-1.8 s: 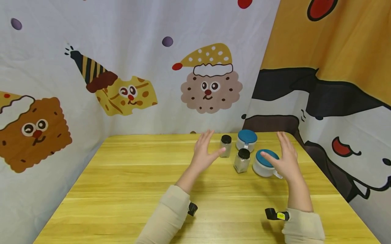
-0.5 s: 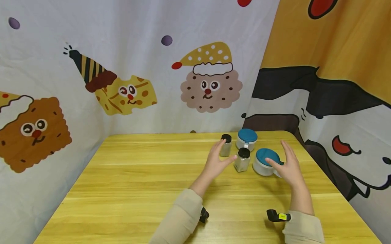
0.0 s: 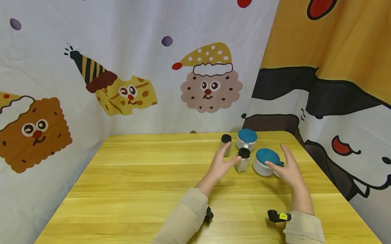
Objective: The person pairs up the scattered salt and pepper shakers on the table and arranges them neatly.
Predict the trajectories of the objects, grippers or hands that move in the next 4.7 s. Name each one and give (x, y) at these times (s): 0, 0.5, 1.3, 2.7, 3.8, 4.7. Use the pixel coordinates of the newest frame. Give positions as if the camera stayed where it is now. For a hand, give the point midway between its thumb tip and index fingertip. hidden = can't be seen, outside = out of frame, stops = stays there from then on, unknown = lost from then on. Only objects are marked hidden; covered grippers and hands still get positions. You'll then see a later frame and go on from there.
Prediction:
left hand: (237, 149) (241, 151) (245, 152) stops

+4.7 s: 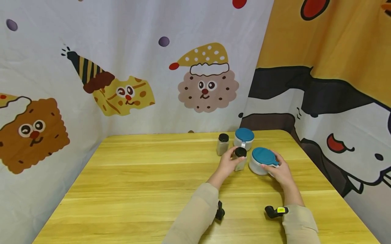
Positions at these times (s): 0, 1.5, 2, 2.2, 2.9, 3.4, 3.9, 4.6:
glass shaker with black cap: (240, 159) (240, 159) (240, 160) (239, 161) (237, 161) (233, 158) (229, 157) (220, 155)
white seasoning jar with blue lid and handle: (263, 161) (262, 159) (262, 158) (261, 157) (259, 155) (258, 153) (256, 150) (249, 150)
left hand: (243, 151) (244, 152) (244, 154) (243, 154) (241, 154) (237, 152) (232, 151) (223, 149)
right hand: (269, 157) (270, 155) (269, 154) (268, 154) (266, 151) (263, 149) (262, 146) (254, 146)

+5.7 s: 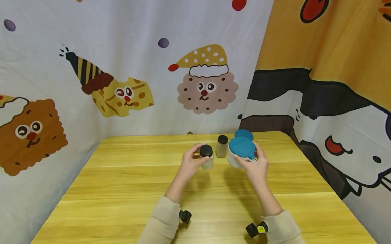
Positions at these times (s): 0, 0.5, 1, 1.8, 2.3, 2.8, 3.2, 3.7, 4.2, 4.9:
glass shaker with black cap: (206, 157) (201, 158) (195, 159) (184, 161) (177, 163) (172, 165) (169, 168) (163, 172) (161, 175) (159, 176)
white seasoning jar with blue lid and handle: (241, 152) (238, 153) (233, 154) (224, 156) (218, 157) (213, 159) (208, 163) (203, 167) (199, 171) (191, 174)
left hand: (209, 151) (203, 152) (197, 154) (185, 155) (177, 157) (173, 160) (169, 163) (163, 167) (160, 169) (159, 171)
right hand: (245, 149) (241, 150) (236, 152) (227, 154) (220, 155) (216, 157) (211, 160) (205, 166) (201, 169) (193, 173)

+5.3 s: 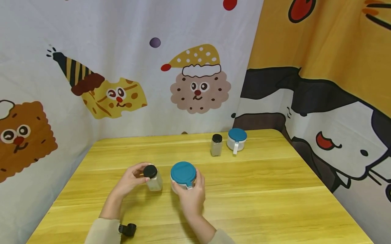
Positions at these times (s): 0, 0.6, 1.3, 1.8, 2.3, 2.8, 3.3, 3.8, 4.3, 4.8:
white seasoning jar with blue lid and handle: (183, 176) (180, 179) (177, 180) (175, 180) stops
right hand: (184, 175) (181, 177) (178, 178) (176, 179) (175, 179) stops

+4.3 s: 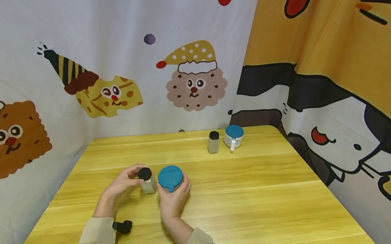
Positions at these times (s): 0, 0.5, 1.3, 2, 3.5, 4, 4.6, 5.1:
left hand: (147, 176) (146, 176) (146, 172) (146, 169) (144, 159) (146, 158) (148, 156) (154, 154)
right hand: (171, 178) (170, 178) (170, 178) (172, 174) (183, 161) (186, 157) (192, 154) (196, 152)

